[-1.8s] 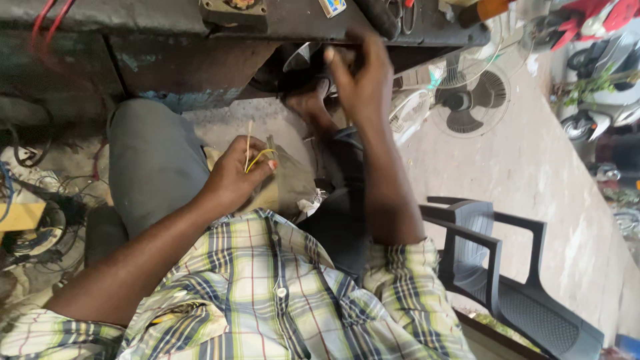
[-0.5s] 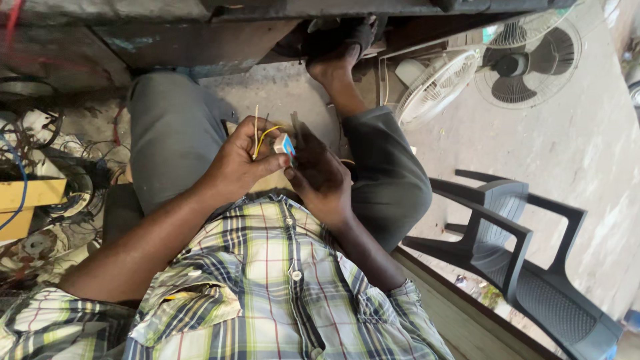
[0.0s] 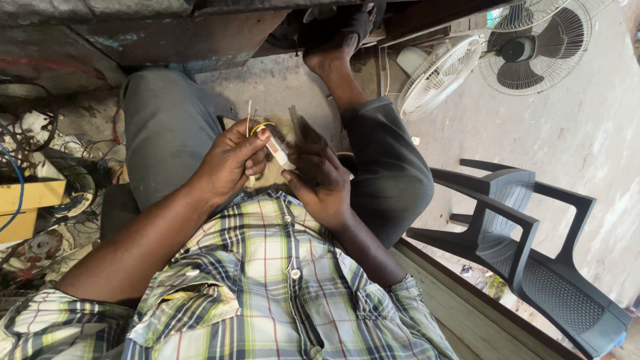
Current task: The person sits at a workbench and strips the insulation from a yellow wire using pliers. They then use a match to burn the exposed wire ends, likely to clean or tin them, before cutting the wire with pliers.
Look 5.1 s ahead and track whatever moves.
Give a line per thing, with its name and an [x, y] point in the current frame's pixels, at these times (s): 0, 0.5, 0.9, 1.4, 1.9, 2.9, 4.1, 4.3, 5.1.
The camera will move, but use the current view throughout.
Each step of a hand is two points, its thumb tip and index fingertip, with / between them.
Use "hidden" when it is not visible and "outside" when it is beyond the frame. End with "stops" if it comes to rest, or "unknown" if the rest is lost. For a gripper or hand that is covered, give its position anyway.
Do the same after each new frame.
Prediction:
yellow wire with white cable sheath: [254, 130] [254, 137] [256, 141] [261, 148] [258, 145] [266, 154] [286, 152] [284, 154] [304, 137]
small blue and white matchbox: [277, 151] [281, 144] [277, 149] [286, 156] [285, 156] [294, 168] [312, 166] [312, 170] outside
wooden matchstick: hidden hidden hidden hidden [303, 155] [309, 190] [342, 201] [348, 148] [361, 141]
left hand: [263, 133]/[268, 136] [276, 143]/[278, 144] [277, 151]/[283, 150] [278, 159]/[286, 149] [280, 166]/[277, 156] [293, 192]/[283, 156] [311, 194]/[310, 152] [307, 197]/[309, 156] unknown
right hand: [284, 173]/[294, 158] [302, 155]/[307, 149] [297, 157]/[296, 148] [301, 159]/[301, 152] [311, 162]/[315, 158] [317, 194]/[322, 196] [349, 203]/[354, 207] [352, 157]/[351, 156] [363, 151]/[369, 141]

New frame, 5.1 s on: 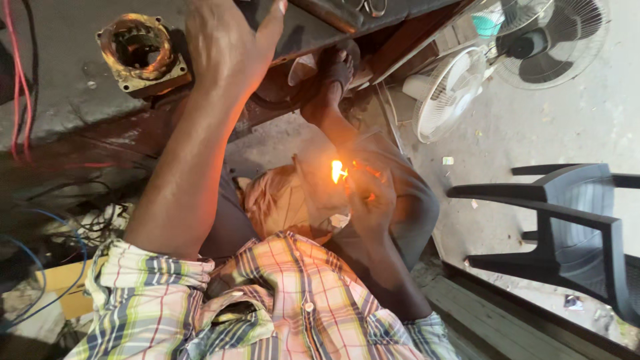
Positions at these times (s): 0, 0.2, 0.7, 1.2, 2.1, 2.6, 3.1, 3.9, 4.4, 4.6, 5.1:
yellow wire with white cable sheath: [280, 184] [283, 179] [289, 166] [288, 186] [283, 184] [284, 185] stops
small blue and white matchbox: [257, 62] [241, 7] hidden hidden hidden hidden hidden hidden hidden hidden hidden
wooden matchstick: [344, 174] [350, 169] [337, 179] [323, 183] [307, 180] stops
right hand: [348, 182]/[351, 172] [351, 177]/[352, 169] [347, 183]/[345, 178] [333, 186]/[332, 180] [314, 190]/[317, 184] [312, 189]/[317, 180] [311, 189]/[321, 173] stops

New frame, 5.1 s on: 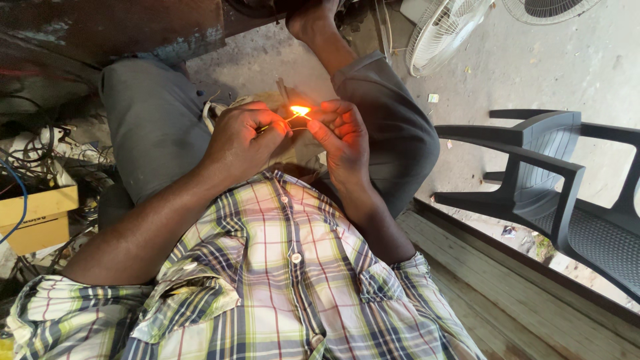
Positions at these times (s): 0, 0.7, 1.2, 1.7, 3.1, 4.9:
yellow wire with white cable sheath: [286, 120] [288, 113] [286, 110] [285, 110] [285, 111] [266, 106]
wooden matchstick: [305, 116] [320, 107] [305, 109] [302, 109] [301, 107] hidden
left hand: [281, 127]/[285, 131] [284, 124]/[285, 116] [285, 118]/[278, 116] [284, 117]/[277, 116] [285, 121]/[279, 119] [266, 116]/[264, 110]
right hand: [313, 126]/[325, 106] [326, 117]/[341, 102] [310, 121]/[325, 103] [308, 121]/[322, 103] [304, 118]/[317, 104] outside

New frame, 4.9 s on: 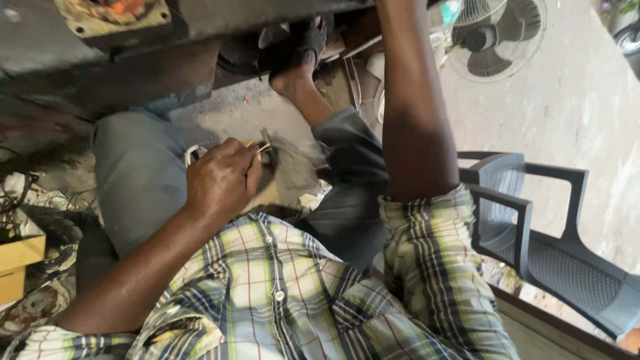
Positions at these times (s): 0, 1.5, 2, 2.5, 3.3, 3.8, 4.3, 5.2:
yellow wire with white cable sheath: [259, 149] [263, 148] [263, 151] [265, 151] [265, 152] [272, 154] [266, 165] [266, 180]
red-handled cutting pliers: hidden [290, 173] [289, 169] [291, 170] [291, 170] [298, 165] [352, 142] [316, 177]
left hand: [259, 158]/[256, 152] [263, 156]/[259, 155] [264, 158]/[258, 159] [265, 158]/[259, 157] [266, 159]/[260, 158] [270, 166]/[263, 165] [262, 173]/[265, 171] [270, 197]/[277, 184]
right hand: outside [289, 186]/[289, 165] [287, 182]/[287, 160] [287, 181]/[288, 160] [285, 180]/[286, 161] [301, 162]/[299, 152] [345, 146]/[342, 144] [303, 191]/[301, 173]

